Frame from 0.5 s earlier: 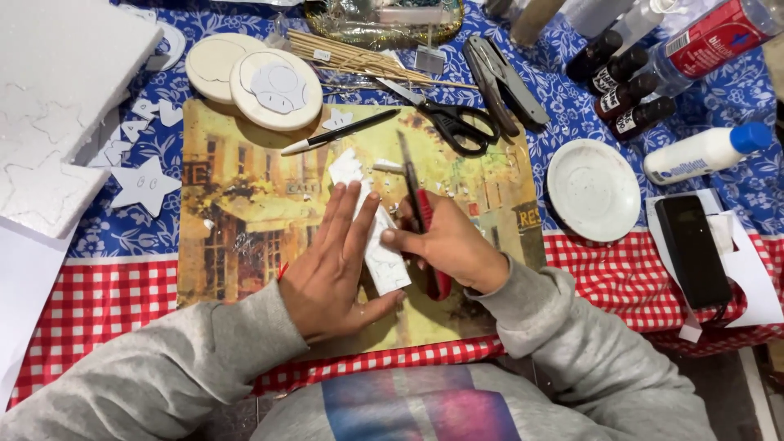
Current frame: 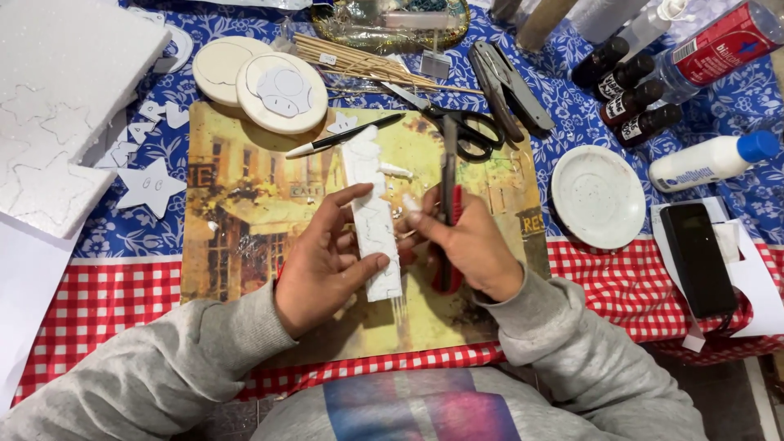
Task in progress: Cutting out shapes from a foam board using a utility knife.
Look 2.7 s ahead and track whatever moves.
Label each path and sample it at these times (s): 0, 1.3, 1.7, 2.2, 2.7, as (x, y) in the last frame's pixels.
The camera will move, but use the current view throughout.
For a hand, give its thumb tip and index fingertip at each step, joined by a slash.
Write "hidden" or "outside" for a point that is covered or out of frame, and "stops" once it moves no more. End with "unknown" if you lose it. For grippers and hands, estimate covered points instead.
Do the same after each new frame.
white foam board strip: (372, 218) (369, 244) stops
red utility knife: (451, 208) (390, 257) stops
left hand: (382, 259)/(367, 185) (362, 285)/(381, 220) stops
right hand: (411, 217)/(422, 217) (441, 276)/(391, 250) (443, 272)/(387, 250) (442, 271)/(386, 252) (447, 277)/(399, 247)

